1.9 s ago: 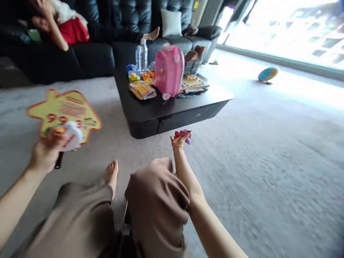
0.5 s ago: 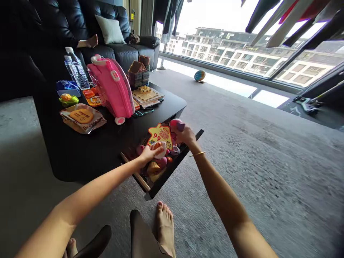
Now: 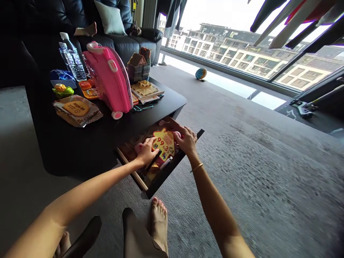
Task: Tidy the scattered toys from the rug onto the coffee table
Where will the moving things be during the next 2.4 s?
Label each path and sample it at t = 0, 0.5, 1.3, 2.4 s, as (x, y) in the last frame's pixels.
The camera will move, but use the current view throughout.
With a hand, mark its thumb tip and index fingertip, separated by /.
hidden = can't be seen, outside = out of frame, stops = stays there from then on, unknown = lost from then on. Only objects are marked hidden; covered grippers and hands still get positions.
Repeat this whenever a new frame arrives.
yellow house-shaped hand fan: (163, 144) (168, 133) (161, 139) (153, 137)
left hand: (157, 149)/(157, 138) (156, 136)/(158, 132) (152, 148)/(159, 141) (146, 136)/(147, 135)
right hand: (174, 134)/(178, 126) (180, 145)/(184, 136) (175, 148)/(188, 138) (186, 159)/(197, 148)

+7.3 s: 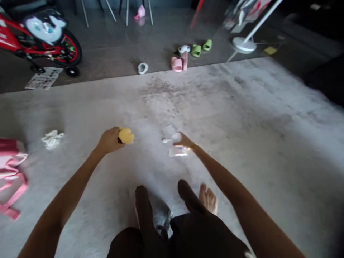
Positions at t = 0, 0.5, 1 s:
fuzzy yellow and brown toy: (126, 136) (204, 138) hidden
clear plastic bag: (174, 139) (193, 172) outside
left hand: (120, 146)/(118, 137) (200, 145)/(202, 135) unknown
right hand: (175, 147)/(174, 138) (198, 181)/(198, 168) outside

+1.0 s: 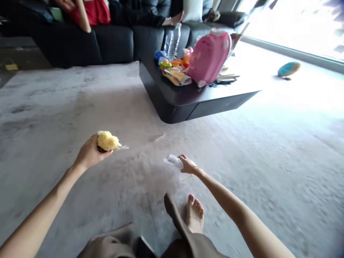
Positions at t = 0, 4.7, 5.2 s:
clear plastic bag: (174, 162) hidden outside

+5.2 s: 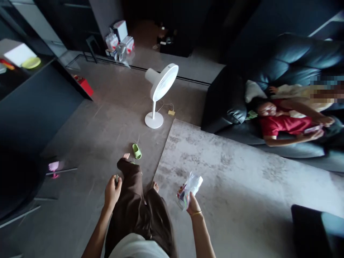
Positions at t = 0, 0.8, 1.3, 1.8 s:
clear plastic bag: (190, 190) (151, 164) (130, 209) (90, 228)
flat dark green piece: (117, 181) (153, 130) (146, 159) (135, 209)
left hand: (120, 178)/(119, 179) (156, 133)/(151, 133) unknown
right hand: (188, 190)/(184, 187) (152, 163)/(152, 161) (129, 216)/(133, 207) (89, 234)/(100, 233)

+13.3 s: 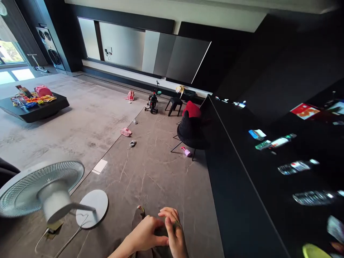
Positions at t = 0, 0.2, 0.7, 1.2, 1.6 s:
flat dark green piece: (163, 228) (154, 164) (157, 106) (159, 86) (150, 85)
left hand: (174, 243)/(168, 235) (159, 163)/(157, 170) (159, 105)/(159, 109) (159, 85)/(160, 88) (151, 84)/(150, 87)
right hand: (168, 216)/(160, 217) (152, 151)/(149, 157) (157, 103)/(155, 107) (160, 84)/(159, 86) (153, 88)/(151, 88)

